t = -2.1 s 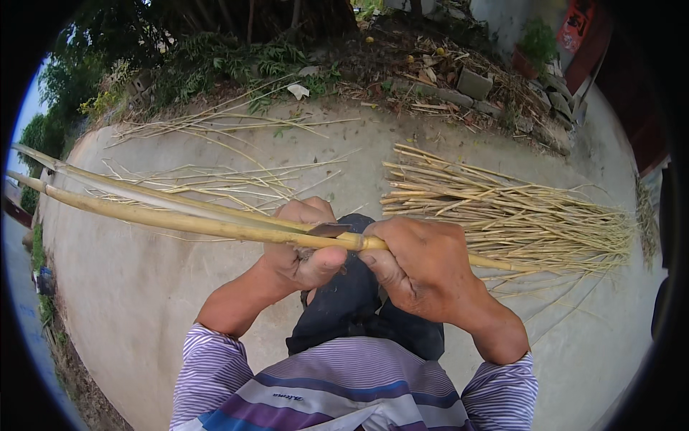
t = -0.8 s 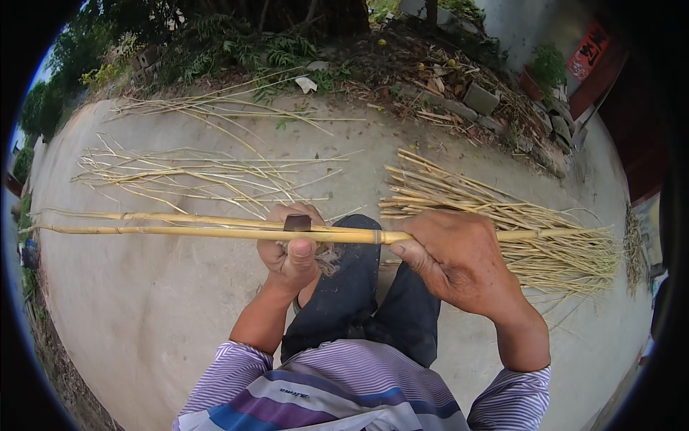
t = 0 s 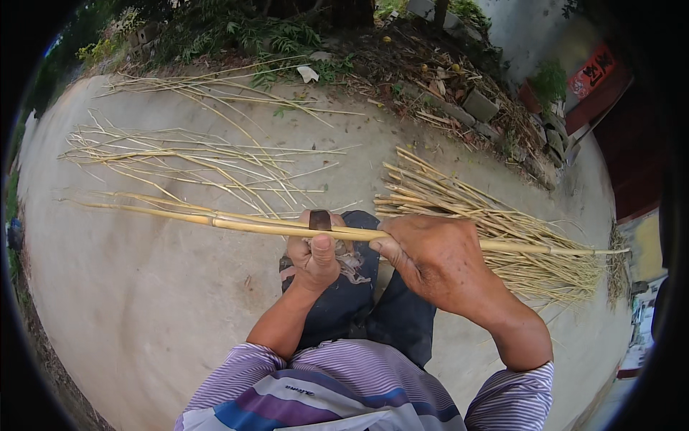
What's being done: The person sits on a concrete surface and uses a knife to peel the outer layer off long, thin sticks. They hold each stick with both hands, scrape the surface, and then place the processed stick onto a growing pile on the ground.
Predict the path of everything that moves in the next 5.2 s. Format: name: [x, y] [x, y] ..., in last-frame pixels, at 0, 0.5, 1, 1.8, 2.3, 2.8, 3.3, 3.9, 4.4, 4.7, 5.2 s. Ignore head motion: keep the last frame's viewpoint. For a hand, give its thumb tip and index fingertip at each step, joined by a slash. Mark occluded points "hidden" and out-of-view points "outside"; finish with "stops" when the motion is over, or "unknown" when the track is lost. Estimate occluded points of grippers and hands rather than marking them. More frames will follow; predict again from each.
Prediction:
knife with cloth-wrapped handle: [321, 224] [310, 210] [282, 206] [304, 213] [328, 232] [289, 216] [332, 234] [318, 223] [320, 224] [339, 233] [341, 223]
long yellow bamboo stick: [339, 233] [331, 218] [313, 213] [303, 220] [293, 231] [270, 219] [273, 229] [264, 219] [260, 218] [258, 221] [252, 206]
left hand: [310, 236]/[330, 230] [312, 222]/[331, 219] [276, 212]/[306, 220] [302, 219]/[322, 237] [320, 235]/[332, 250] [285, 219]/[303, 242] [328, 241]/[334, 250] [314, 230]/[322, 246] [323, 232]/[331, 252] [334, 241]/[338, 256] [333, 228]/[336, 245]
right hand: [385, 245]/[405, 245] [368, 232]/[387, 229] [370, 229]/[387, 226] [357, 238]/[375, 236] [351, 247]/[367, 244] [364, 244]/[380, 244] [347, 251]/[359, 250] [353, 242]/[368, 244] [350, 243]/[361, 248] [347, 247]/[359, 250] [357, 238]/[369, 244]

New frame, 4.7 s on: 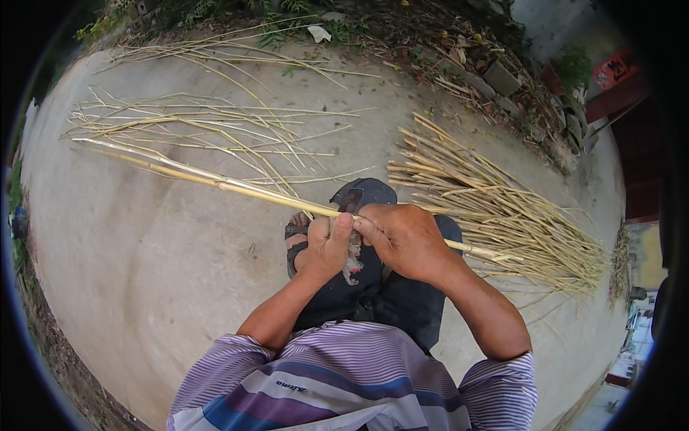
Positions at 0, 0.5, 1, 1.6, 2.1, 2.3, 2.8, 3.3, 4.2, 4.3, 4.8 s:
knife with cloth-wrapped handle: [351, 207] [353, 197] [348, 190] [351, 199] [322, 243] [301, 247] [291, 230] [277, 214] [252, 197] [263, 212] [245, 271]
long yellow bamboo stick: [258, 193] [251, 176] [247, 176] [242, 179] [229, 210] [208, 200] [196, 192] [194, 187] hidden hidden hidden
left hand: [344, 216]/[349, 232] [344, 202]/[347, 220] [348, 199]/[353, 217] [352, 204]/[350, 218] [316, 243]/[323, 254] [296, 241]/[314, 263] [286, 202]/[304, 215] [281, 196]/[291, 205] [264, 177]/[258, 191] [272, 199]/[270, 207] [256, 259]/[257, 264]
right hand: [360, 226]/[373, 229] [372, 216]/[384, 223] [381, 218]/[397, 222] [382, 211]/[389, 221] [356, 248]/[355, 265] [359, 235]/[359, 250] [325, 222]/[327, 235] [333, 237]/[329, 237] [440, 311]/[440, 314] [421, 319]/[424, 320] [450, 271]/[455, 268]

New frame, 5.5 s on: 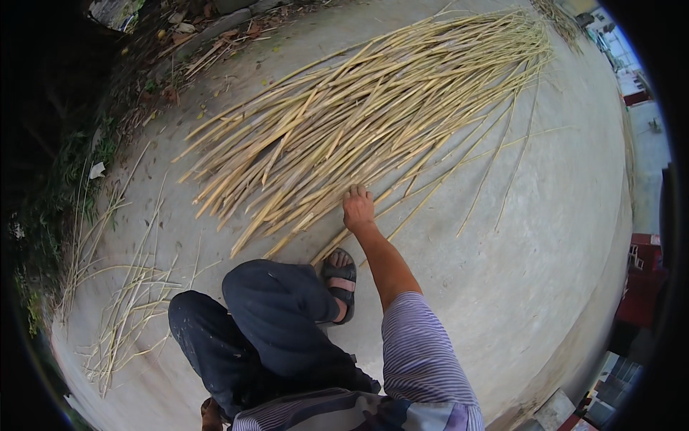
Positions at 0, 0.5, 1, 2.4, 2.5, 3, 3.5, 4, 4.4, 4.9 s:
knife with cloth-wrapped handle: hidden hidden hidden hidden hidden [200, 384] [205, 379] [166, 366] [116, 423] outside
thick bamboo stick with slanted tip: hidden hidden hidden [403, 180] [403, 178] [411, 148] [450, 133] [302, 226] [159, 401] outside
left hand: [214, 396]/[222, 397] [219, 395]/[219, 393] [219, 394]/[217, 392] [216, 386]/[214, 383] [216, 386]/[214, 383] [207, 381]/[205, 377] [207, 378]/[211, 378] [172, 369]/[171, 368] outside/[118, 410] outside/[119, 427]
right hand: [350, 207]/[347, 198] [355, 223]/[354, 219] [362, 226]/[361, 207] [348, 222]/[349, 215] [348, 222]/[349, 215] [348, 187]/[348, 183] [344, 168]/[318, 140] [220, 261]/[177, 258] [166, 389]/[128, 387] outside/[132, 430]

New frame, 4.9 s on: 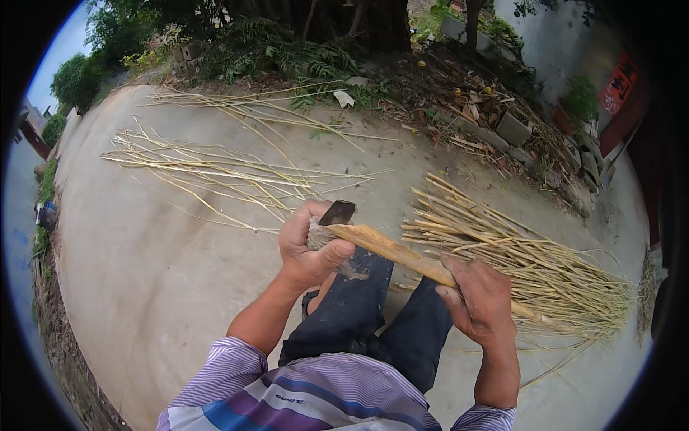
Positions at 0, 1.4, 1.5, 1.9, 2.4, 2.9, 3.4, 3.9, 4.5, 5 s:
knife with cloth-wrapped handle: [329, 223] [379, 246] [395, 277] [413, 283] [425, 281] [406, 243] [356, 222] [438, 283] [439, 288] [441, 291]
thick bamboo stick with slanted tip: [484, 294] [495, 299] [492, 307] [498, 311] [493, 309] [495, 290] [491, 287] [472, 303] [475, 312] [467, 305]
left hand: [349, 250]/[334, 224] [385, 292]/[392, 256] [410, 316]/[409, 276] [433, 327]/[419, 287] [425, 323]/[419, 276] [401, 293]/[401, 254] [386, 273]/[392, 238] [442, 328]/[436, 292] [451, 326]/[439, 294] [444, 331]/[442, 287]
right hand: [437, 292]/[445, 256] [439, 301]/[457, 279] [436, 307]/[456, 291] [436, 310]/[458, 295] [434, 304]/[455, 284] [460, 300]/[479, 268] [473, 297]/[488, 282] [458, 316]/[476, 305] [465, 322]/[488, 314] [452, 321]/[475, 307]

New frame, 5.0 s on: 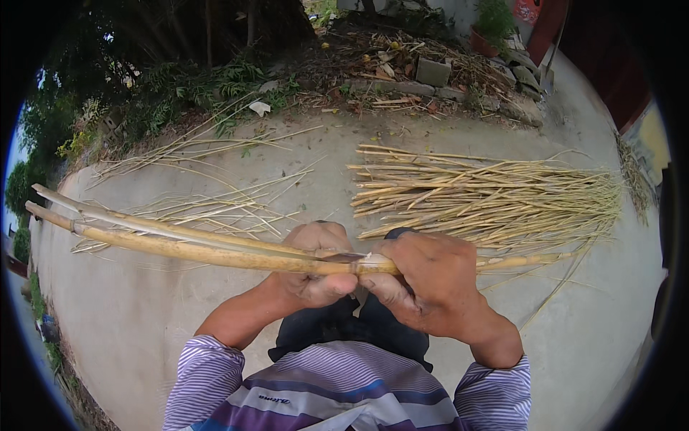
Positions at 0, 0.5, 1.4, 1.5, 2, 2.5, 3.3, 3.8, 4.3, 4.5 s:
knife with cloth-wrapped handle: [340, 259] [324, 223] [322, 243] [312, 242] [358, 254] [336, 230] [340, 251] [332, 255] [274, 215] [330, 230]
thick bamboo stick with slanted tip: [375, 264] [361, 237] [367, 253] [360, 254] [354, 263] [351, 241] [353, 259] [351, 265] [328, 233] [318, 240]
left hand: [355, 297]/[346, 254] [328, 257]/[322, 229] [334, 271]/[322, 241] [328, 275]/[318, 243] [349, 285]/[341, 256] [325, 251]/[316, 232] [351, 277]/[341, 248] [347, 296]/[336, 254] [270, 262]/[292, 226] [324, 261]/[319, 236]
right hand: [362, 285]/[383, 263] [364, 255]/[375, 230] [371, 268]/[385, 253] [370, 270]/[386, 256] [356, 274]/[375, 258] [376, 256]/[385, 238] [365, 278]/[379, 258] [364, 282]/[393, 272] [387, 255]/[396, 232] [357, 254]/[361, 233]

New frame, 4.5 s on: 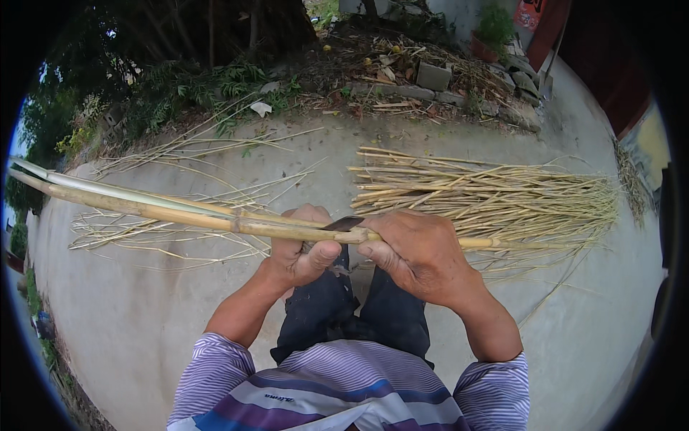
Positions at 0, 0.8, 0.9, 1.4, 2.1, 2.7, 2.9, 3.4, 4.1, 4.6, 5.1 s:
knife with cloth-wrapped handle: [340, 226] [334, 240] [291, 230] [351, 252] [237, 241] [248, 249] [241, 255] [215, 254] [250, 243] [242, 245] [261, 254]
thick bamboo stick with slanted tip: [328, 235] [329, 247] [326, 239] [329, 262] [309, 242] [272, 249] [265, 256] [250, 244] [256, 248] [252, 249] [260, 263]
left hand: [335, 256]/[328, 232] [332, 263]/[320, 240] [306, 258]/[300, 236] [336, 290]/[331, 255] [270, 277]/[274, 241] [253, 270]/[270, 249] [243, 272]/[265, 254] [208, 263]/[236, 252] [238, 252]/[268, 259] [239, 253]/[270, 258] [266, 263]/[280, 261]
right hand: [367, 250]/[371, 229] [354, 260]/[361, 240] [368, 254]/[376, 236] [351, 275]/[366, 257] [365, 256]/[375, 236] [299, 258]/[321, 248] [286, 264]/[300, 251] [294, 243]/[308, 234] [270, 250]/[289, 242] [269, 250]/[287, 243] [272, 263]/[288, 259]

